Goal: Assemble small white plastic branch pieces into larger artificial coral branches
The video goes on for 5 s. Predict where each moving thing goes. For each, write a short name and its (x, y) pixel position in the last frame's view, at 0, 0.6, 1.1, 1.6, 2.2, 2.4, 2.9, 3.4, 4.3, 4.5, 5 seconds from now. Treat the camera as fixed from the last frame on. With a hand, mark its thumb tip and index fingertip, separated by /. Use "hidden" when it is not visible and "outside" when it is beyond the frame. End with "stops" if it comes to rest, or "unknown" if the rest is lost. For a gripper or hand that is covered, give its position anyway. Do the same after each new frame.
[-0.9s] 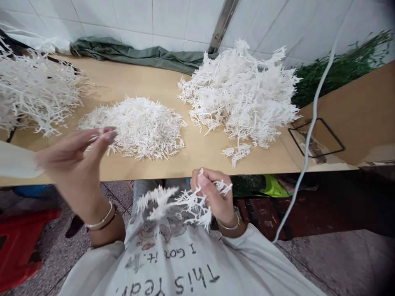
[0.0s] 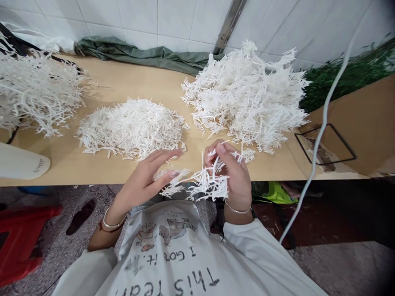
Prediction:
white plastic coral branch: (201, 179) (230, 130) (245, 101) (234, 107) (218, 111) stops
left hand: (173, 174)/(183, 154) (119, 167)/(128, 142) (102, 176)/(113, 152) (112, 171)/(115, 159) (128, 175)/(123, 160) (130, 175)/(124, 160) (132, 175)/(124, 159) (124, 174)/(104, 159) (124, 172)/(102, 158) stops
right hand: (217, 145)/(210, 159) (278, 110)/(259, 108) (276, 97)/(278, 85) (259, 108)/(259, 105) (219, 132)/(219, 133) (219, 135)/(221, 132) (206, 145)/(206, 134) (181, 133)/(181, 124) (186, 128)/(181, 124) (192, 126)/(184, 123) (192, 120)/(187, 116)

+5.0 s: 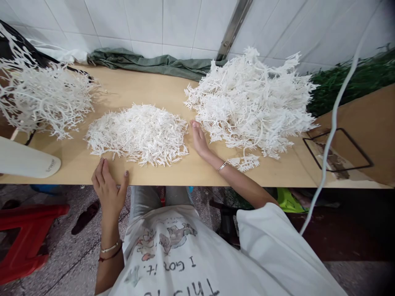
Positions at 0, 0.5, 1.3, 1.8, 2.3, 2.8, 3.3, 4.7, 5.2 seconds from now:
white plastic coral branch: hidden hidden (238, 115) (306, 53) (369, 43) (244, 119) (270, 118) hidden (173, 216)
left hand: (127, 173)/(107, 159) (126, 173)/(106, 159) (126, 174)/(107, 159) (126, 174)/(108, 160) (135, 181)/(126, 167) (239, 158)/(222, 134) (234, 133)/(236, 132) unknown
right hand: (193, 124)/(189, 120) (190, 125)/(183, 124) (231, 127)/(232, 132) (310, 77)/(295, 87) (370, 59)/(344, 68) (264, 113)/(258, 114) (285, 113)/(279, 112) unknown

